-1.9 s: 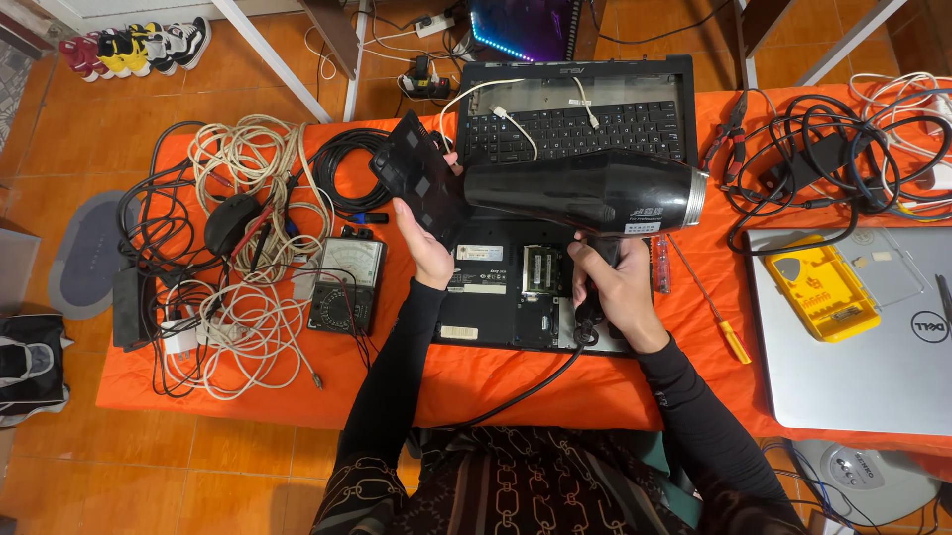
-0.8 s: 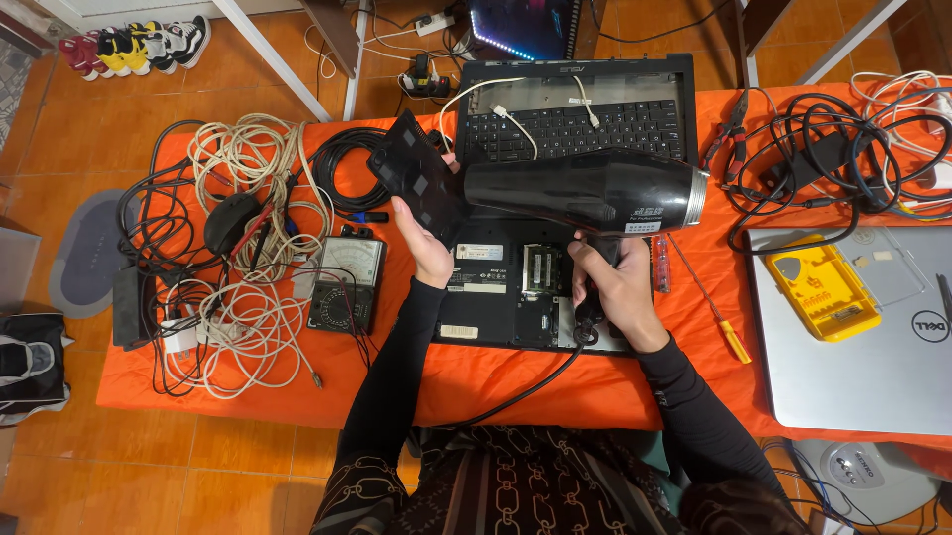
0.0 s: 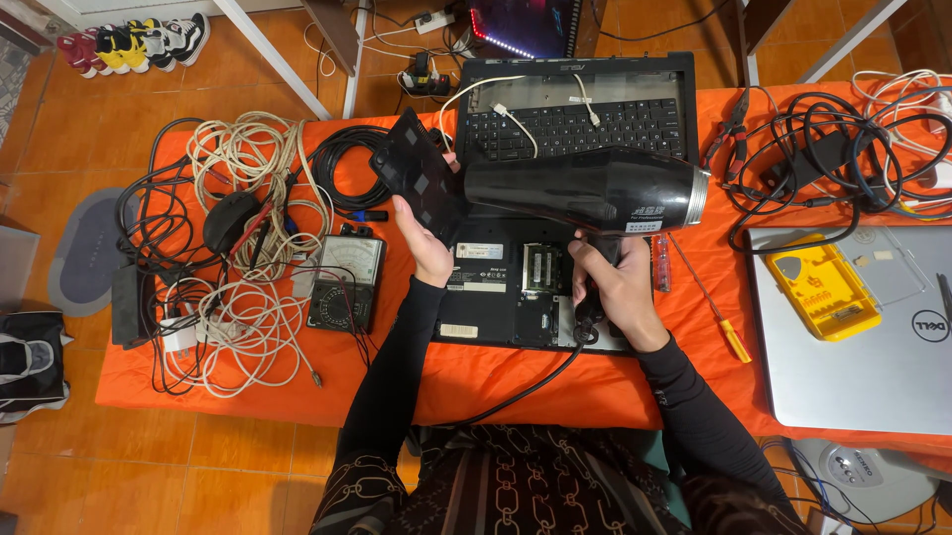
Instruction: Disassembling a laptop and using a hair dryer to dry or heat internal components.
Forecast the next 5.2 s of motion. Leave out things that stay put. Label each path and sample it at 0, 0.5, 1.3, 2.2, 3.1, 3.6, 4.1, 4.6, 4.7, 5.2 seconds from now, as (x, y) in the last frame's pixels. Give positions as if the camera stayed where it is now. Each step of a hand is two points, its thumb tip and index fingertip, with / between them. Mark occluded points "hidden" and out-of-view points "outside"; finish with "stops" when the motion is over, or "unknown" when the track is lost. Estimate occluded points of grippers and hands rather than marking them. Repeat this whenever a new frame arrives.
black hair dryer: (598, 193) (598, 194) (598, 194) (598, 193) (599, 192) (608, 191) (626, 195) (622, 198) stops
black plastic laptop cover panel: (419, 175) (423, 176) (424, 175) (424, 176) (427, 177) (445, 178) (465, 182) (462, 180) (461, 181) (453, 183)
left hand: (394, 196)/(438, 158) (399, 196)/(437, 158) (399, 195)/(435, 159) (401, 196)/(439, 163) (400, 195)/(439, 160) (416, 205)/(428, 180) (445, 209)/(458, 176) (447, 211)/(451, 162) (447, 210)/(453, 163) (436, 212)/(455, 196)
right hand: (577, 245)/(572, 246) (577, 245)/(572, 248) (577, 245)/(573, 247) (576, 244)/(573, 247) (580, 244)/(578, 240) (583, 243)/(580, 242) (596, 245)/(595, 240) stops

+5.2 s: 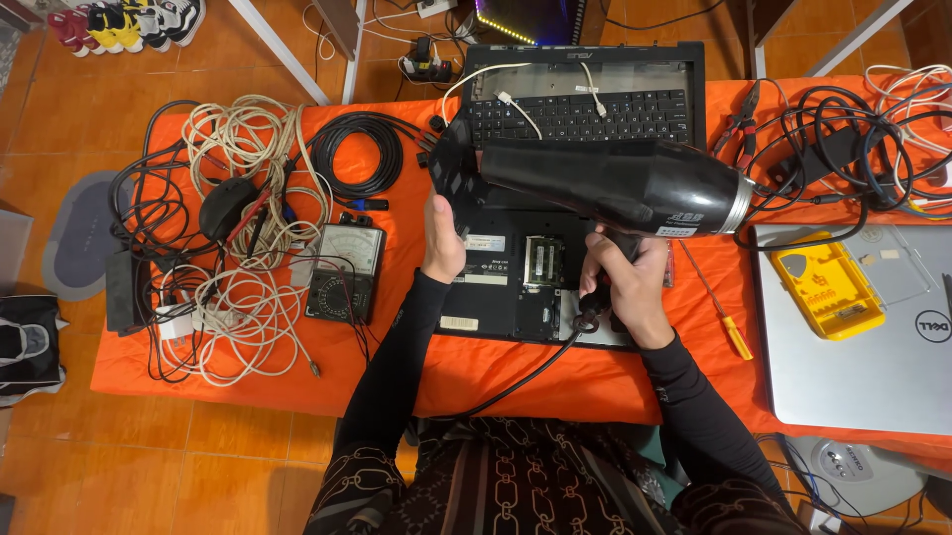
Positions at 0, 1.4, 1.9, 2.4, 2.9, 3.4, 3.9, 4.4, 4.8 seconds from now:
black hair dryer: (625, 187) (619, 184) (618, 183) (611, 183) (608, 184) stops
black plastic laptop cover panel: (455, 172) (440, 171) (430, 171) (423, 171) (416, 173) (413, 174) stops
left hand: (438, 202)/(457, 186) (408, 195)/(454, 151) (411, 203)/(441, 168) (409, 206)/(432, 171) (398, 210)/(424, 170) (391, 211)/(419, 169) (389, 214)/(400, 175) stops

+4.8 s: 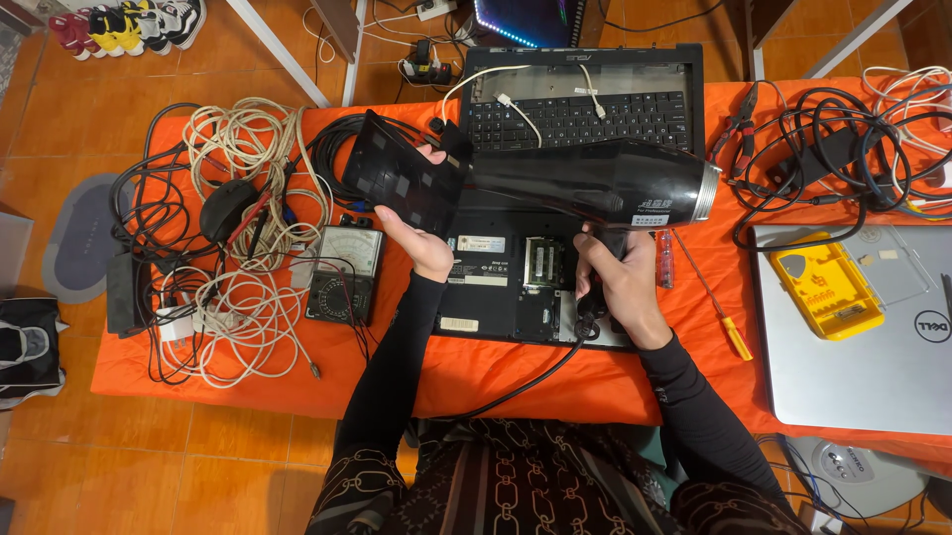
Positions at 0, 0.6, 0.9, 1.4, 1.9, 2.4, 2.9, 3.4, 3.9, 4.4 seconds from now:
left hand: (385, 213)/(401, 176) (387, 213)/(396, 178) (387, 213)/(391, 177) (386, 212)/(388, 175) (388, 208)/(408, 172) (390, 208)/(409, 170) (391, 208)/(408, 171) (390, 207)/(407, 170) (356, 185)/(390, 136) (348, 182)/(387, 132)

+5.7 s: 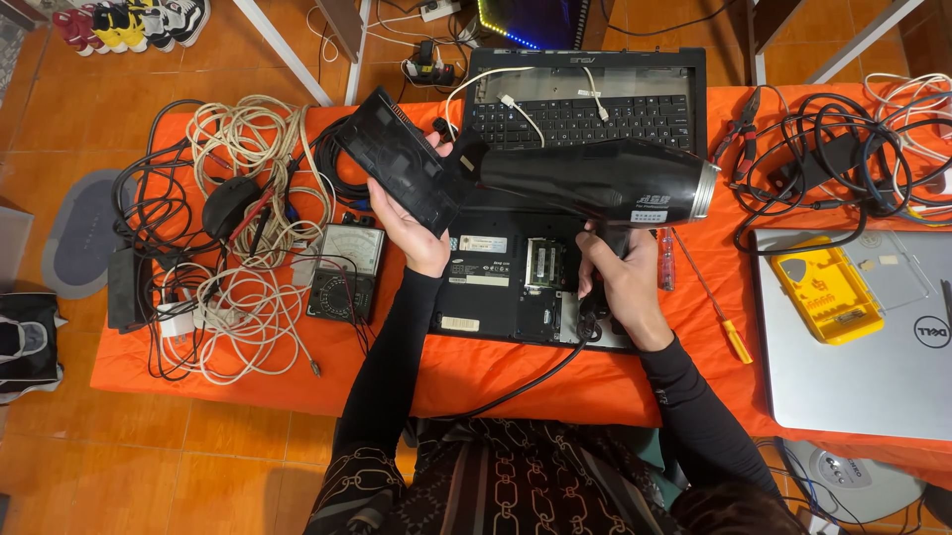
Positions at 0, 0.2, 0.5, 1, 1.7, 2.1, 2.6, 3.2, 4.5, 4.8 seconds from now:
black hair dryer: (602, 184) (602, 184) (597, 185) (596, 185) (596, 186) (596, 185) (611, 187) (615, 187) (624, 186) (623, 186)
black plastic laptop cover panel: (405, 160) (408, 162) (410, 162) (407, 154) (417, 158) (411, 153) (444, 159) (451, 162) (458, 165) (460, 165)
left hand: (367, 182)/(406, 135) (372, 183)/(408, 135) (378, 181)/(412, 133) (396, 182)/(388, 137) (448, 176)/(400, 132) (440, 175)/(397, 131) (426, 184)/(456, 161) (429, 190)/(451, 195) (497, 198)/(448, 129) (498, 196)/(444, 130)

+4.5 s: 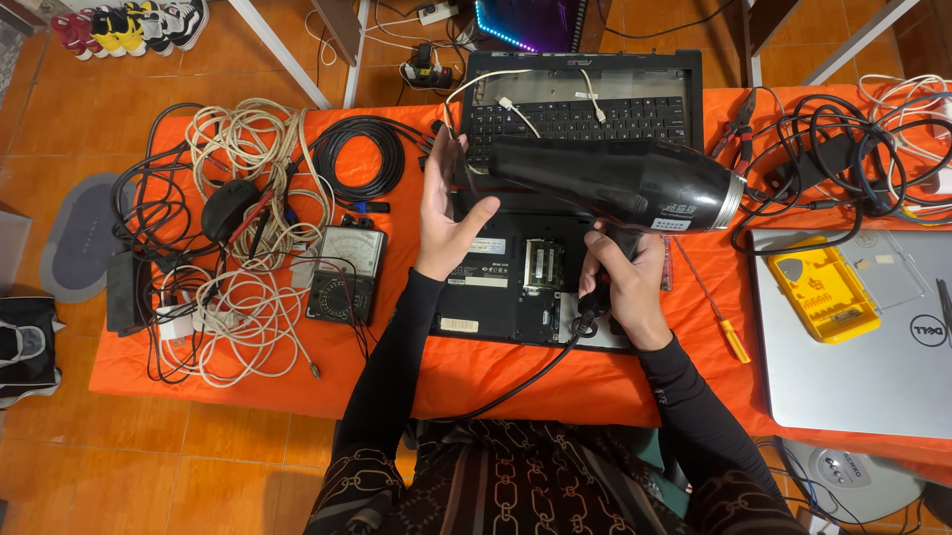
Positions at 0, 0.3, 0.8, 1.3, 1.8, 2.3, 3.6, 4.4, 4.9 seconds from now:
black hair dryer: (622, 187) (621, 187) (622, 190) (621, 189) (613, 187) (634, 175) (806, 148) (834, 219) (861, 330)
black plastic laptop cover panel: (457, 166) (458, 166) (454, 161) (446, 157) (432, 162) (397, 162) (675, 133) (647, 156) (647, 156)
left hand: (496, 199)/(447, 131) (496, 198)/(442, 132) (474, 201)/(456, 143) (452, 195)/(453, 160) (409, 187)/(430, 138) (350, 178)/(381, 135) (645, 112)/(636, 95) (476, 214)/(467, 188) (520, 257)/(507, 219)
right hand: (594, 237)/(593, 232) (593, 239)/(593, 233) (593, 241)/(592, 234) (593, 240)/(591, 235) (589, 237)/(591, 233) (607, 222)/(607, 221) (740, 190)/(732, 185) (796, 260)/(772, 288) (796, 363)/(789, 376)

